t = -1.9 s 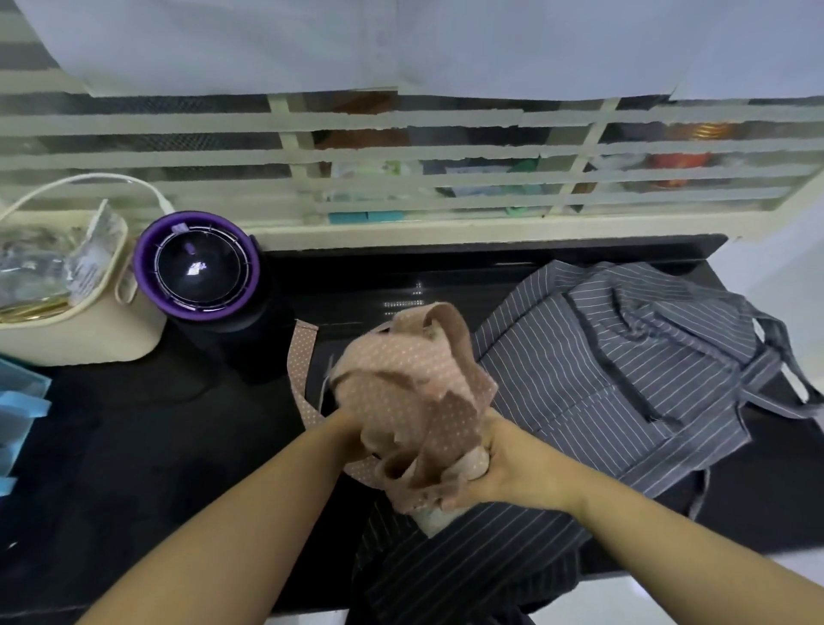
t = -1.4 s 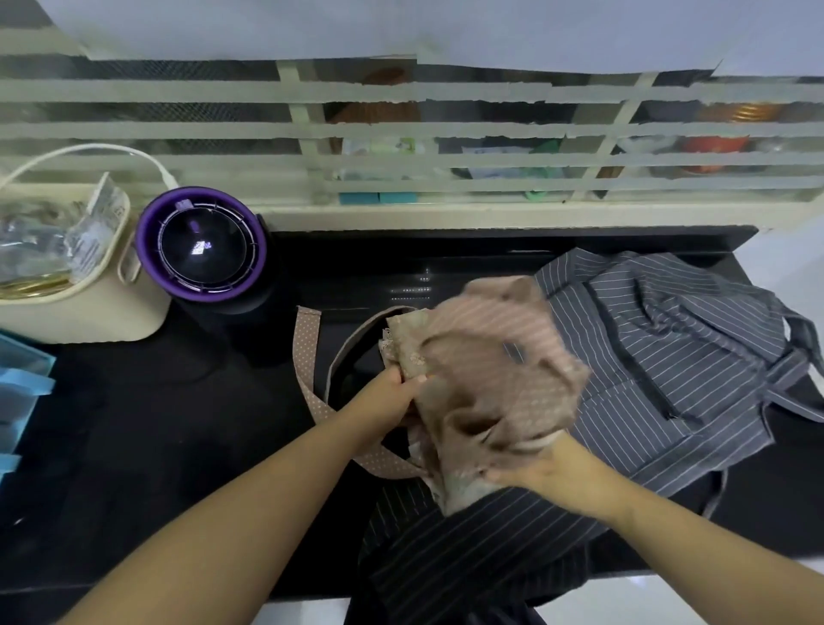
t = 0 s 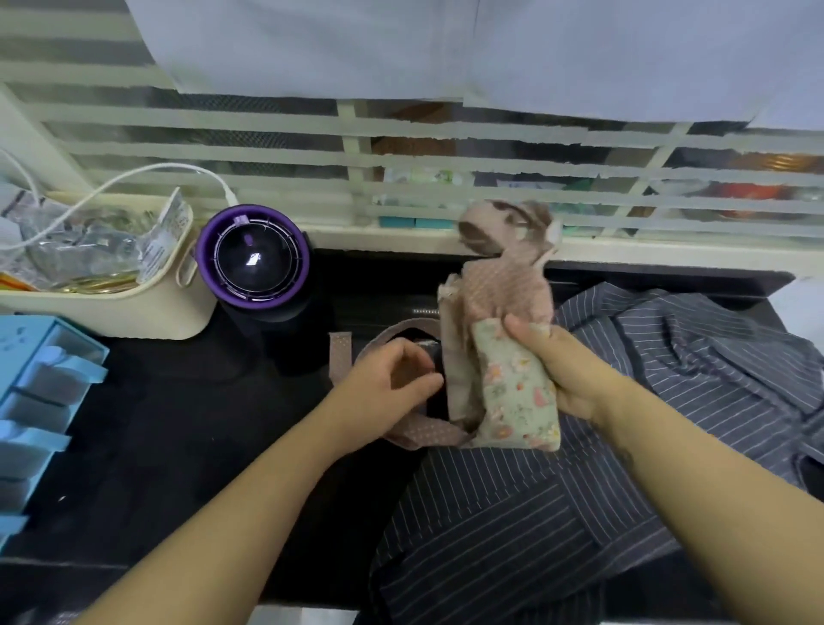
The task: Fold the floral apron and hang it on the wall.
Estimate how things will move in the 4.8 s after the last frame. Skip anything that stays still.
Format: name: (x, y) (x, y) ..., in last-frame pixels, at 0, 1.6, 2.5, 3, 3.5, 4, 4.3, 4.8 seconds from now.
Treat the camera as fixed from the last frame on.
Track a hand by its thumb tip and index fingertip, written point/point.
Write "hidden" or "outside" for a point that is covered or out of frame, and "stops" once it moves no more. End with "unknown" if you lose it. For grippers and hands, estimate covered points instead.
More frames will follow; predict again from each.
floral apron with pink dotted straps: (502, 354) (472, 366) (507, 292) (461, 449) (487, 484) (526, 508) (525, 498) (509, 493)
left hand: (442, 377)/(438, 367) (407, 305)/(437, 310) (471, 315)/(511, 328) (462, 355)/(467, 374) (487, 427)/(479, 428) (536, 459)/(552, 440) (538, 428)/(544, 459) (519, 414)/(548, 436)
right hand: (499, 324)/(476, 335) (506, 377)/(464, 258) (526, 302)/(497, 248) (477, 415)/(459, 414) (521, 458)/(477, 442) (523, 425)/(504, 423) (513, 409)/(483, 384) (539, 513)/(559, 507)

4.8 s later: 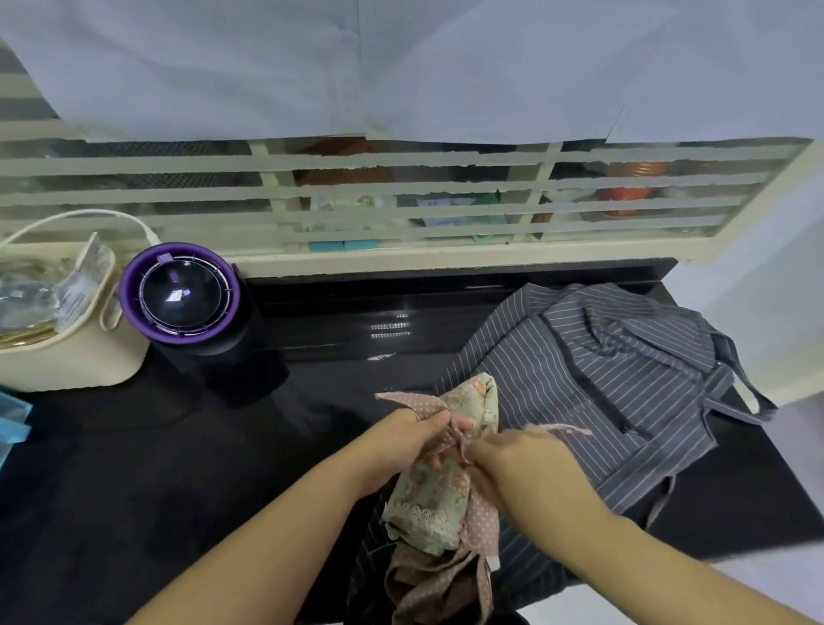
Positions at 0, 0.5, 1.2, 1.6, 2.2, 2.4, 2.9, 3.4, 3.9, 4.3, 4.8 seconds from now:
floral apron with pink dotted straps: (444, 483) (441, 500) (467, 489) (445, 492) (451, 498) (423, 474) (401, 474) (406, 477) (395, 453) (403, 463) (409, 463)
left hand: (448, 410)/(476, 425) (462, 428)/(479, 461) (477, 520)/(471, 517) (446, 481)/(447, 481) (405, 452)/(425, 458) (396, 429)/(408, 432) (393, 484)/(391, 476) (383, 441)/(409, 439) (404, 463)/(428, 465) (368, 399)/(385, 412) (363, 406)/(380, 406)
right hand: (473, 497)/(487, 488) (455, 500)/(460, 519) (464, 452)/(455, 461) (500, 393)/(478, 416) (442, 465)/(477, 432) (428, 440)/(429, 409) (484, 387)/(463, 420) (410, 451)/(406, 443) (424, 448)/(400, 426) (458, 462)/(414, 427) (474, 467)/(446, 443)

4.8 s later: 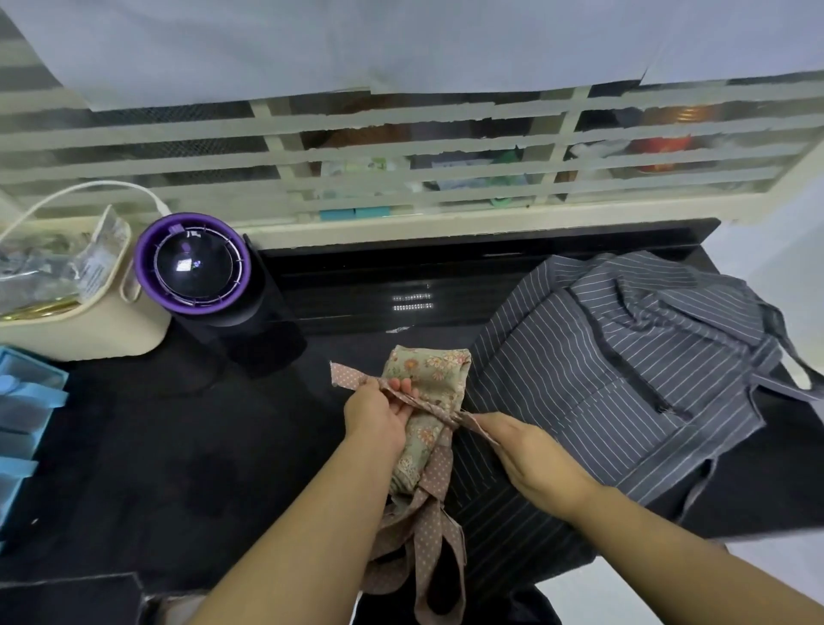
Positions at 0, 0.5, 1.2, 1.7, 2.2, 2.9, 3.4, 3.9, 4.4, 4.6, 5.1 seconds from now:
floral apron with pink dotted straps: (422, 432) (424, 428) (429, 439) (428, 439) (407, 417) (407, 419) (410, 419) (422, 422) (422, 435) (431, 428) (407, 418)
left hand: (376, 376)/(393, 376) (473, 419)/(482, 394) (448, 369)/(440, 398) (462, 377)/(447, 393) (447, 413)/(452, 396) (435, 414)/(435, 410) (457, 436)/(450, 418) (440, 421)/(427, 443) (422, 443)/(404, 456) (459, 448)/(437, 415) (461, 424)/(451, 424)
right hand: (488, 437)/(460, 413) (488, 339)/(477, 384) (483, 405)/(491, 403) (456, 399)/(470, 398) (447, 421)/(442, 403) (461, 423)/(455, 409) (458, 428)/(447, 414) (483, 423)/(505, 437) (487, 419)/(514, 436) (475, 408)/(497, 434) (460, 398)/(466, 409)

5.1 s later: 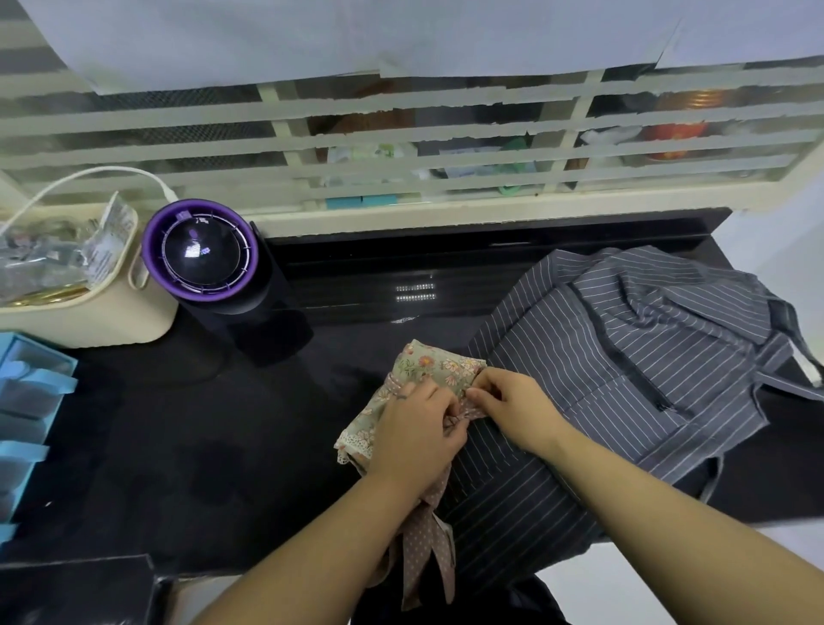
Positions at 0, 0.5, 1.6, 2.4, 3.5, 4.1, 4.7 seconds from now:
floral apron with pink dotted straps: (415, 406) (418, 425) hidden hidden hidden hidden hidden
left hand: (469, 412)/(459, 412) (396, 419)/(370, 397) outside unknown
right hand: (467, 387)/(473, 398) (432, 461)/(448, 458) unknown

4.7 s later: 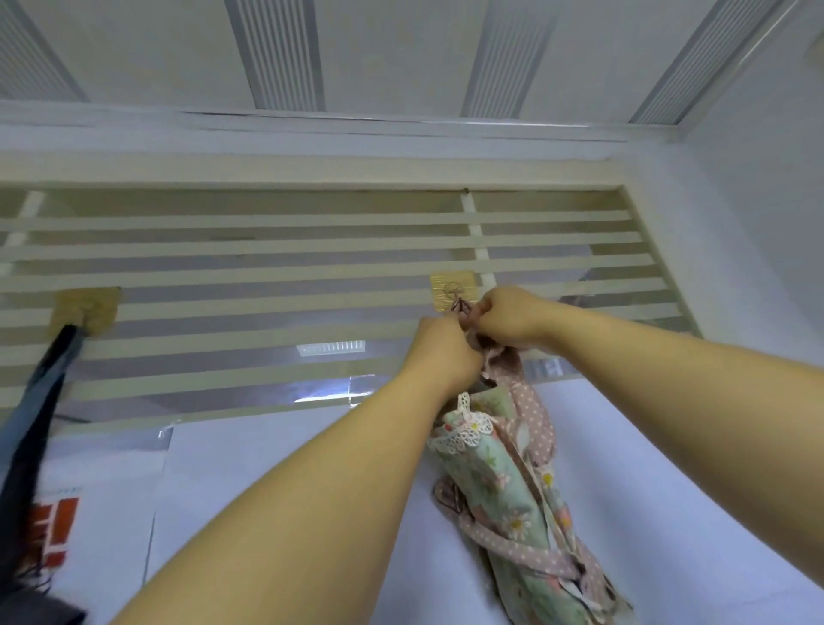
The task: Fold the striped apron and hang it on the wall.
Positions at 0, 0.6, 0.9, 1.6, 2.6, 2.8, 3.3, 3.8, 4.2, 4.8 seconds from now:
floral apron with pink dotted straps: (515, 496) outside hidden hidden hidden hidden hidden hidden hidden hidden
left hand: (472, 342)/(468, 321) outside unknown
right hand: (481, 330)/(472, 342) (559, 576)/(544, 489) unknown

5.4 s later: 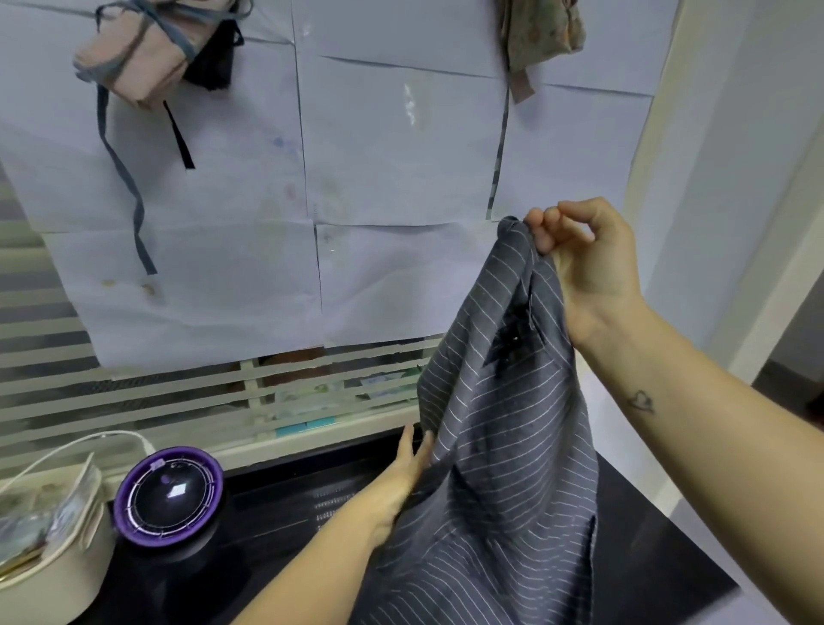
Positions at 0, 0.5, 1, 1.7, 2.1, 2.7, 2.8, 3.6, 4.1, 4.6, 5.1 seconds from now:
dark gray striped apron: (502, 470) (471, 473) (303, 465) (445, 410) (431, 415) (379, 430) (367, 437) (381, 449) (391, 452) (380, 425) (421, 422)
left hand: (446, 421)/(422, 431) (353, 362)/(355, 363) (242, 241)/(252, 254) (248, 358)/(273, 314) (242, 296)/(235, 305) (179, 279)/(183, 277) (170, 291)/(172, 292) (231, 401)/(211, 422) (185, 401)/(205, 390) (157, 332)/(172, 316) (207, 387)/(192, 374)
right hand: (551, 207)/(553, 217) (574, 259)/(563, 268) (490, 392)/(498, 401) (577, 183)/(587, 208) (617, 188)/(613, 204) (565, 301)/(581, 320) (565, 319)/(581, 329) (588, 286)/(572, 274) (576, 328)/(581, 317) (567, 299)/(580, 301) (611, 246)/(596, 281)

